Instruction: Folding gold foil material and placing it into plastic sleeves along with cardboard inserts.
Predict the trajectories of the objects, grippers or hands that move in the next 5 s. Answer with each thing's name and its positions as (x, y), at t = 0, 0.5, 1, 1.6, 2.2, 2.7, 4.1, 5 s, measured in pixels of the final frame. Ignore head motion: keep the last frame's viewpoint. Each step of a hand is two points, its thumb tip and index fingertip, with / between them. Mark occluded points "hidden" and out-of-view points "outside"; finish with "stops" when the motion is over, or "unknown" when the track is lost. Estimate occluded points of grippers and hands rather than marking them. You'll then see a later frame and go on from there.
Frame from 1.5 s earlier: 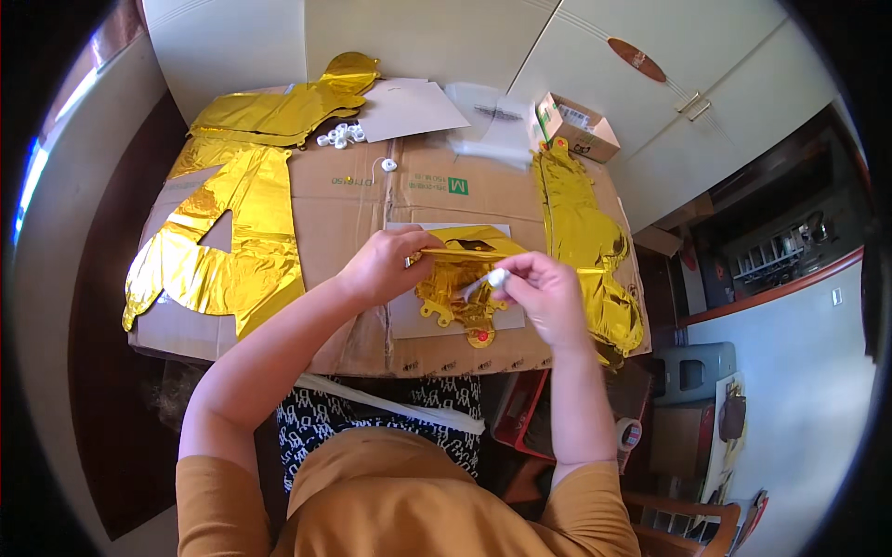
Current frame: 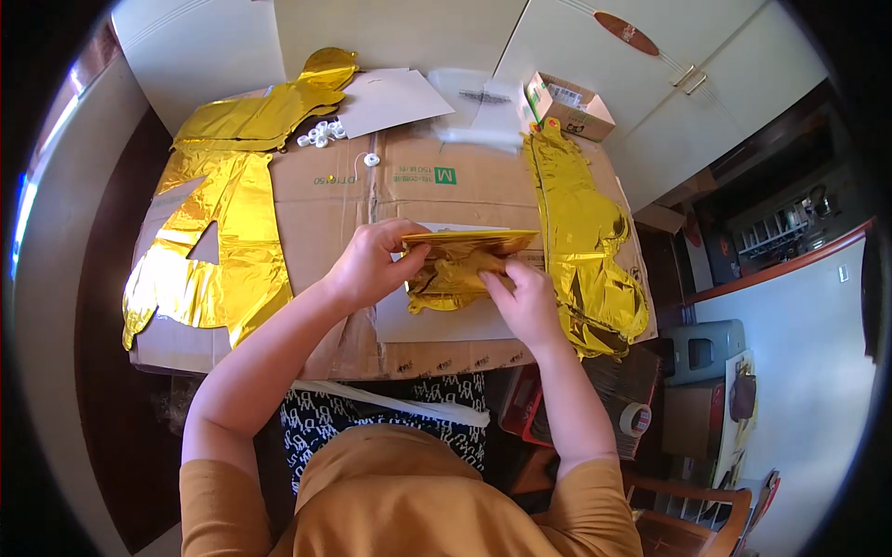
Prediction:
folded gold foil balloon: (463, 265) (461, 254) (461, 252) (448, 288) (443, 279) (449, 307) (463, 309) (463, 309)
grey cardboard insert: (446, 285) (446, 285) (446, 285) (446, 285) (447, 272) (447, 308) (458, 301) (458, 301)
left hand: (421, 250)/(426, 239) (425, 243)/(429, 233) (427, 239)/(434, 223) (412, 345)/(431, 287) (416, 297)/(419, 227) (453, 330)/(428, 261) (460, 332)/(445, 264) (418, 117)/(416, 89)
right hand: (481, 283)/(489, 275) (453, 291)/(451, 272) (451, 292)/(456, 259) (482, 297)/(488, 263) (457, 270)/(490, 230) (453, 298)/(470, 245) (503, 146)/(511, 144) (495, 109)/(500, 108)

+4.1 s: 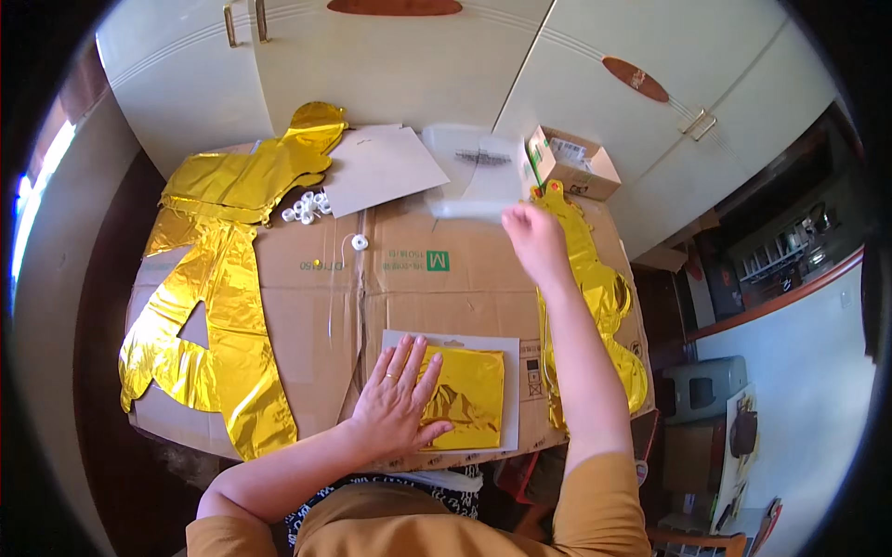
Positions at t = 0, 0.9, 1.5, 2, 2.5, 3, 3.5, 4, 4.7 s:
folded gold foil balloon: (459, 398) (459, 398) (447, 390) (447, 441) (510, 466) (470, 427) (452, 443) (449, 446) (442, 444)
grey cardboard insert: (450, 394) (450, 394) (447, 388) (446, 433) (510, 457) (466, 430) (446, 440) (442, 443) (433, 444)
clear plastic sleeve with warning text: (474, 171) (462, 177) (449, 298) (420, 319) (418, 338) (415, 355) (421, 347) (422, 340) (426, 360)
left hand: (451, 425)/(437, 356) (409, 193)/(407, 162) (381, 288)/(401, 273) (380, 351)/(388, 342) (387, 373)/(388, 369) (387, 405)/(403, 392) (371, 404)/(388, 385) (369, 406)/(397, 374) (387, 359)/(371, 300)
right hand: (502, 221)/(510, 215) (495, 173)/(500, 172) (477, 353)/(493, 336) (540, 461)/(552, 445) (524, 484)/(539, 454) (491, 443)/(497, 417) (469, 462)/(472, 448) (466, 466)/(463, 453) (460, 464)/(464, 441)

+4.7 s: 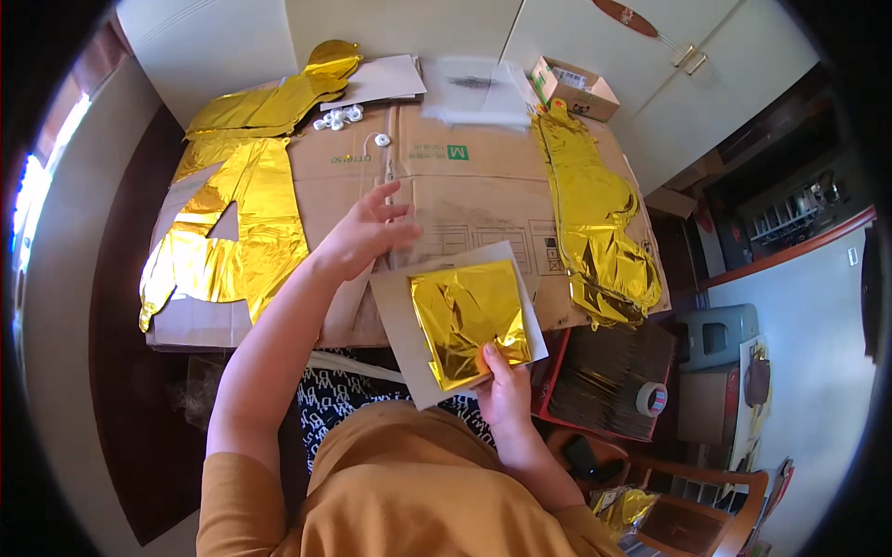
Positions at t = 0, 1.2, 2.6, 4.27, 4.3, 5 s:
folded gold foil balloon: (470, 322) (511, 356) (477, 333) (432, 412) (432, 408) (459, 318)
grey cardboard insert: (460, 323) (502, 355) (466, 329) (425, 402) (424, 399) (450, 316)
clear plastic sleeve with warning text: (453, 227) (479, 240) (461, 221) (426, 401) (425, 399) (450, 319)
left hand: (416, 226)/(399, 186) (435, 289)/(431, 285) (394, 217)/(398, 213) (358, 460)/(373, 421) (357, 460)/(371, 410) (406, 383)/(381, 320)
right hand: (488, 347)/(490, 327) (524, 381)/(531, 362) (490, 358)/(492, 343) (489, 424)/(476, 412) (491, 420)/(477, 408) (496, 385)/(531, 330)

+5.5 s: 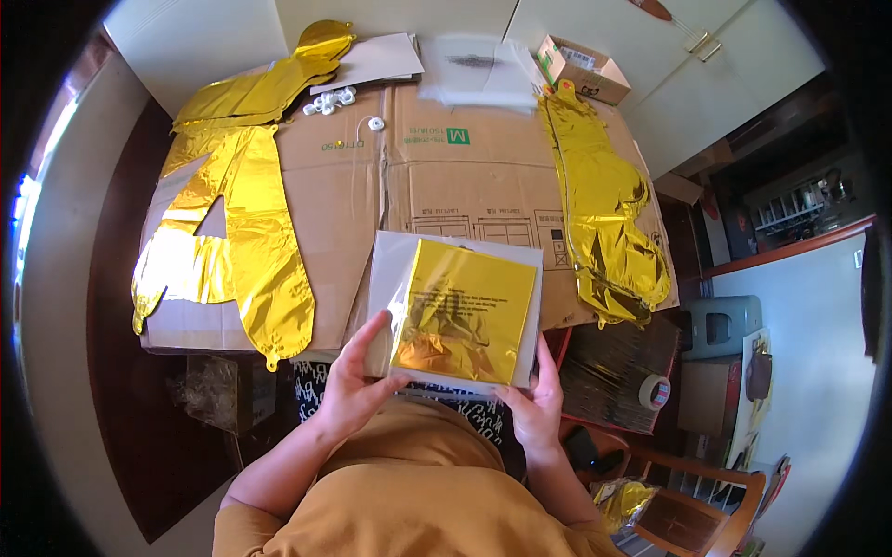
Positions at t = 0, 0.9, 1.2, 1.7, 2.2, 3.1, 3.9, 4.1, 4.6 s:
folded gold foil balloon: (466, 313) (468, 316) (464, 320) (455, 319) (451, 328) (455, 299) (452, 272) stops
grey cardboard insert: (454, 311) (456, 313) (456, 317) (447, 318) (440, 321) (451, 295) (446, 268) stops
clear plastic sleeve with warning text: (454, 313) (456, 316) (455, 321) (447, 321) (440, 324) (451, 301) (447, 274) stops
left hand: (407, 384)/(383, 312) (469, 306)/(463, 246) (473, 315)/(465, 252) (430, 249)/(421, 240) (429, 265)/(423, 265) (433, 353)/(440, 302) (439, 342)/(456, 300) (441, 350)/(456, 297) (444, 351)/(455, 298)
right hand: (500, 381)/(532, 332) (492, 376)/(488, 367) (494, 384)/(487, 374) (506, 377)/(499, 366) (508, 378)/(504, 373) (499, 356)/(500, 353) (517, 330)/(516, 310) (471, 252)/(470, 238) (464, 102)/(463, 103)

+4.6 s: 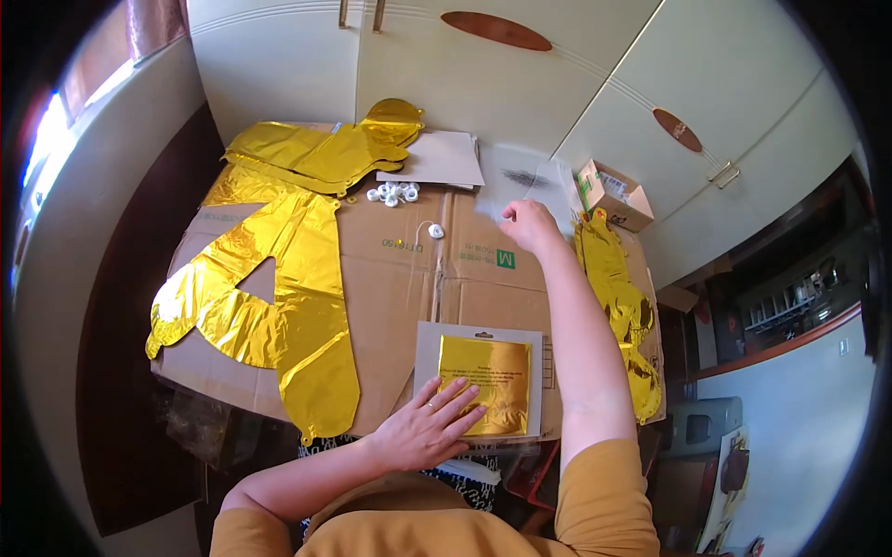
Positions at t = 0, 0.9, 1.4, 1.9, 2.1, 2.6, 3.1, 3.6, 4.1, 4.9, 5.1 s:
bunch of clear straws: hidden (604, 187) (608, 184) (611, 167) (515, 212) (408, 224) (433, 226) (444, 216) stops
single clear straw: hidden hidden hidden hidden hidden hidden hidden hidden hidden (510, 274) (529, 429)
left hand: (463, 448)/(482, 406) (437, 448)/(461, 423) (436, 447)/(458, 424) (451, 454)/(462, 420) (461, 449)/(472, 413) (465, 444)/(476, 410) (467, 443)/(475, 409) (465, 444)/(468, 417) (462, 440)/(469, 416) (453, 439)/(463, 422) (449, 435)/(459, 426)
right hand: (508, 219)/(506, 218) (608, 199)/(606, 188) (623, 192)/(621, 188) (618, 171)/(616, 165) (541, 219)/(535, 208) (419, 212)/(419, 212) (457, 211)/(448, 204) (471, 239)/(467, 239) (458, 227)/(456, 227) (510, 289)/(508, 275) (536, 446)/(537, 430)

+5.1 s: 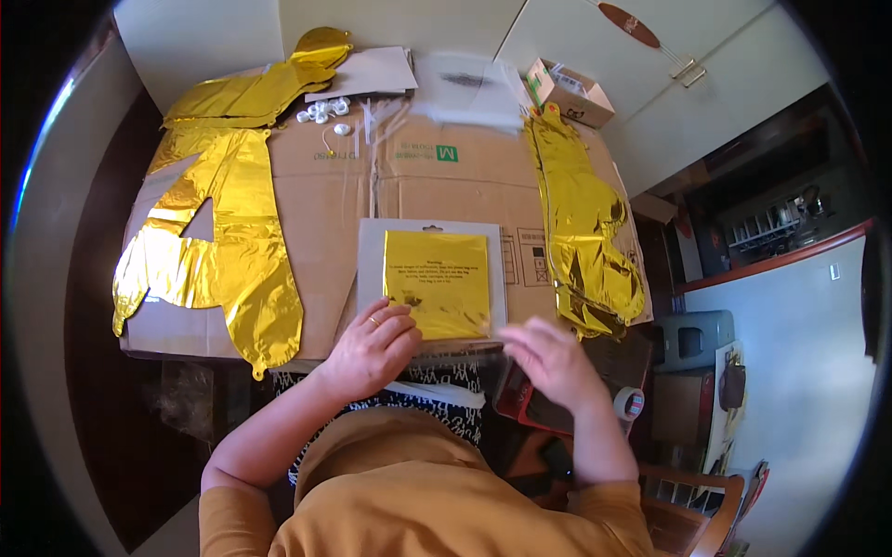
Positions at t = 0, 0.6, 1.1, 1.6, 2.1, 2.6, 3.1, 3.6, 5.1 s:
single clear straw: (493, 330) (483, 310) (482, 307) (474, 299) (472, 291) (472, 290) (471, 292) (476, 294) (462, 298)
left hand: (409, 348)/(417, 335) (417, 348)/(422, 338) (415, 348)/(423, 333) (426, 352)/(441, 338) (449, 339)/(468, 330) (441, 344)/(465, 337) (438, 346)/(465, 339) (437, 349)/(466, 343) (461, 381)/(457, 343)
right hand: (505, 349)/(502, 330) (486, 335)/(501, 319) (495, 352)/(492, 319) (490, 340)/(493, 330) (497, 348)/(504, 333) (503, 352)/(509, 335) (504, 347)/(513, 342) (508, 371)/(515, 362) (486, 329)/(495, 329)

